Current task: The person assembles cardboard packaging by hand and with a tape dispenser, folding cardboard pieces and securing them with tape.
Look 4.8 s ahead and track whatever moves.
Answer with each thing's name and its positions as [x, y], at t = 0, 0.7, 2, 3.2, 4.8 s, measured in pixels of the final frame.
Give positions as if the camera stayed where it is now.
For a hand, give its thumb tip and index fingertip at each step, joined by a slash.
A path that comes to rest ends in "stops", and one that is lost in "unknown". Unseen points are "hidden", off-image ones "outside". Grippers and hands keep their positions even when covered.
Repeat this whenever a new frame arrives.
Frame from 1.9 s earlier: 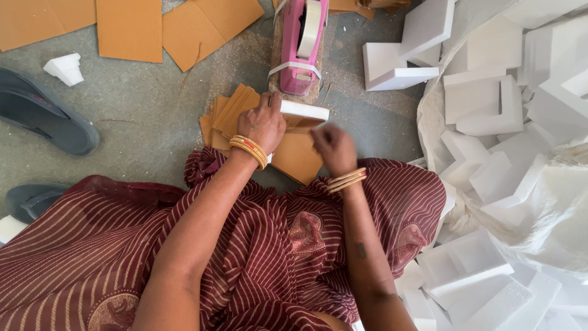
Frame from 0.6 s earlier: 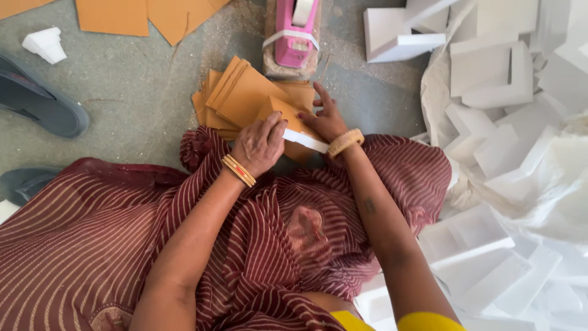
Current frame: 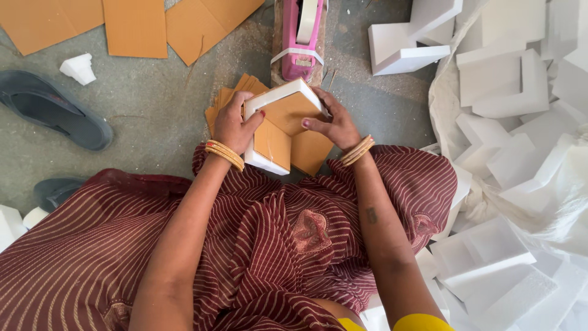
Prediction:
white foam corner covered with cardboard: [280, 124] [278, 126] [270, 129] [276, 108] hidden
left hand: [262, 111]/[251, 96] [258, 115]/[253, 102] [268, 123]/[245, 114] [246, 125]/[242, 74] [257, 139]/[244, 113]
right hand: [302, 123]/[310, 87] [294, 134]/[307, 80] [289, 128]/[302, 104] [316, 118]/[306, 100] outside

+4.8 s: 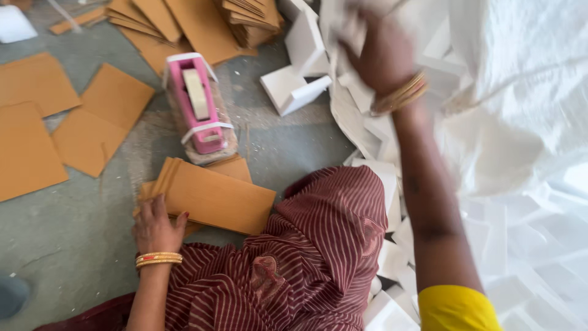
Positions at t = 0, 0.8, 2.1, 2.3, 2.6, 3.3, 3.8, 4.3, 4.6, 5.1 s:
white L-shaped foam corner: hidden hidden [447, 80] [416, 65] [257, 130] [232, 179] [214, 189] [214, 190] [214, 189] [219, 187]
long brown cardboard sheet: [223, 198] [223, 198] [223, 198] [223, 198] [223, 198] [189, 174] [186, 179] stops
left hand: [185, 215]/[160, 195] [210, 213]/[186, 187] [235, 218]/[219, 167] [222, 221]/[218, 167] [201, 214]/[173, 164] [170, 188]/[132, 173] [168, 187]/[143, 171] [174, 185]/[158, 172] [177, 179]/[168, 171] [174, 194]/[155, 189]
right hand: [337, 39]/[352, 10] [388, 153]/[413, 134] [462, 105]/[467, 87] [456, 83]/[472, 62] [285, 141]/[281, 122] [247, 156]/[239, 129] [224, 184]/[203, 174] [235, 191]/[211, 190] stops

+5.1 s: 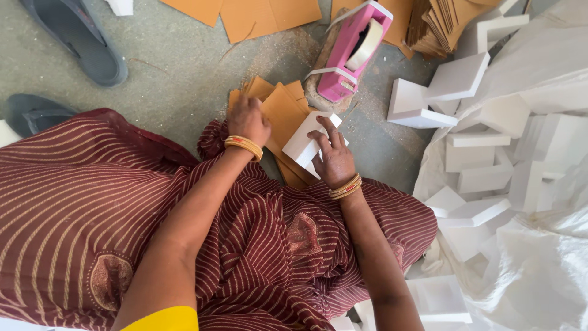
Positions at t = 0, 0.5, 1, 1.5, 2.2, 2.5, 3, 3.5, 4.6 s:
white L-shaped foam corner: [311, 141] [315, 144] [310, 139] [285, 131] [290, 129] [288, 133] [300, 139] [301, 138] [304, 133]
long brown cardboard sheet: [285, 117] [296, 136] [281, 129] [265, 121] [289, 104] [296, 109] [308, 116] [310, 113] [312, 105]
left hand: [265, 119]/[257, 104] [311, 142]/[302, 117] [287, 144]/[290, 113] [262, 153]/[254, 137] [273, 129]/[279, 106] [286, 119]/[298, 99] [305, 133]/[307, 102] [309, 124]/[304, 103] [314, 117]/[320, 95]
right hand: [319, 155]/[311, 136] [315, 157]/[314, 130] [335, 149]/[363, 115] [308, 158]/[322, 134] [299, 143]/[308, 132] [300, 140]/[323, 121] [318, 137]/[325, 119] [315, 136]/[324, 118] [443, 89]/[441, 78]

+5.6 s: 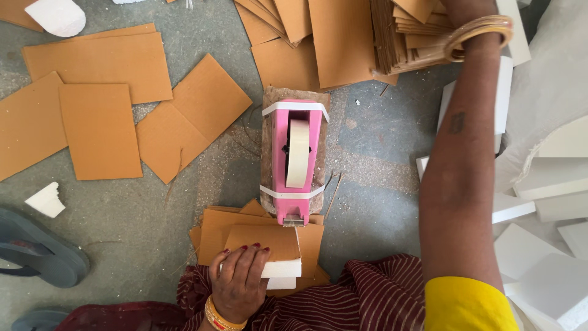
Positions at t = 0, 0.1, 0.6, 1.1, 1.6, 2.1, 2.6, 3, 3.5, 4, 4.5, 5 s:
white L-shaped foam corner: [276, 268] [276, 268] [277, 268] [278, 267] [282, 260] [282, 262] [282, 261] [284, 261] [288, 264] [286, 264] [274, 261] [274, 260]
long brown cardboard sheet: [265, 242] [264, 241] [266, 242] [268, 240] [273, 234] [273, 236] [272, 236] [273, 236] [277, 240] [277, 239] hidden hidden
stack of brown cardboard pieces: [415, 32] [415, 32] [423, 44] [416, 45] [427, 50] [400, 45] [393, 47] [406, 53] [411, 68] [431, 78] [394, 214] [388, 270]
creased brown cardboard piece: [415, 7] [412, 8] [426, 12] [421, 10] [428, 18] [395, 20] [386, 19] [402, 20] [400, 25] [421, 33] [380, 168] [403, 169]
left hand: [260, 266]/[264, 249] [259, 267]/[263, 249] [261, 267]/[263, 249] [260, 262]/[264, 245] [270, 255]/[267, 238] [272, 256]/[269, 240] [268, 255]/[269, 238] [276, 256]/[269, 240] [280, 259]/[274, 243] [281, 258]/[273, 241] [271, 252]/[264, 237] [276, 247]/[266, 233]
right hand: [430, 2]/outside [429, 2]/outside [434, 23]/[465, 9] [426, 44]/[462, 20] [426, 65]/[461, 49] [401, 64]/[438, 36] [393, 62]/[430, 29] [405, 70]/[435, 47] [400, 66]/[442, 49] [416, 83]/[448, 68] [392, 210]/[426, 155] [400, 179]/[430, 132]

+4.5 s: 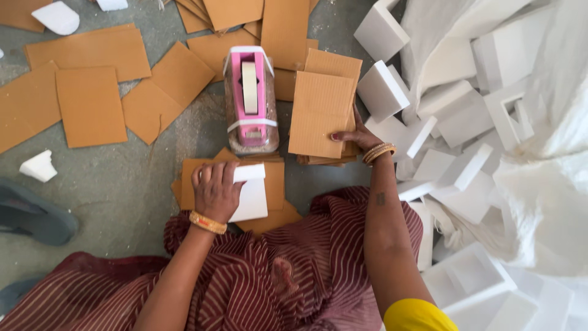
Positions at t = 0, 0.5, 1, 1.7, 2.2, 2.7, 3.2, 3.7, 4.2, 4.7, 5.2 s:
white L-shaped foam corner: [246, 187] [246, 185] [248, 180] [260, 182] [259, 172] [263, 171] [264, 170] [260, 174] [253, 173] stops
stack of brown cardboard pieces: [326, 112] [322, 125] stops
creased brown cardboard piece: [321, 115] [335, 106] [326, 105] [255, 239] [256, 207] [265, 193] [262, 191] [258, 196] [260, 192] stops
left hand: [243, 181]/[234, 162] [246, 174]/[236, 157] [249, 174]/[240, 157] [264, 174]/[256, 149] [264, 177]/[256, 151] [254, 177]/[247, 151] [257, 173]/[247, 154] [257, 176]/[247, 158] [263, 178]/[219, 154] [250, 176]/[237, 150] [251, 170]/[240, 146]
right hand: [335, 139]/[353, 105] [335, 115]/[344, 72] [332, 106]/[340, 68] [275, 221]/[259, 218] [262, 182]/[265, 176] [271, 187]/[284, 167] [265, 201]/[274, 166] [264, 179]/[264, 148] [263, 174]/[269, 151] [262, 173]/[271, 150] [261, 171]/[268, 143]

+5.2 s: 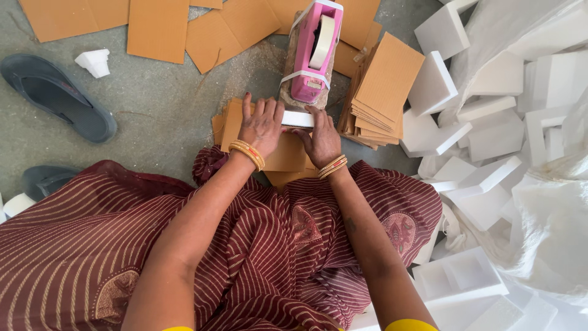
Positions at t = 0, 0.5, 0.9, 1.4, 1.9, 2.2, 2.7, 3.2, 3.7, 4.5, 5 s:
white L-shaped foam corner: [289, 129] [293, 128] [291, 125] [296, 127] [295, 130] [294, 132] [296, 144] [281, 121] [281, 134] [293, 129] [292, 131]
creased brown cardboard piece: [286, 150] [286, 148] [286, 145] [285, 149] [287, 150] [287, 152] [291, 161] [285, 134] [277, 143] [288, 143] [289, 147]
left hand: [282, 128]/[280, 101] [283, 128]/[281, 107] [285, 126]/[283, 104] [288, 128]/[288, 104] [286, 131]/[287, 111] [286, 132]/[288, 115] [279, 141]/[287, 124] [268, 119]/[253, 102] [289, 173]/[276, 184] [289, 125]/[288, 96] [286, 125]/[286, 86]
right hand: [294, 130]/[309, 104] [335, 87]/[329, 82] [314, 110]/[312, 118] [303, 134]/[302, 137] [326, 120]/[335, 98] [308, 100]/[322, 76] [307, 129]/[315, 100] [312, 129]/[307, 129] [299, 137]/[296, 102] [298, 132]/[314, 104] [300, 131]/[328, 90]

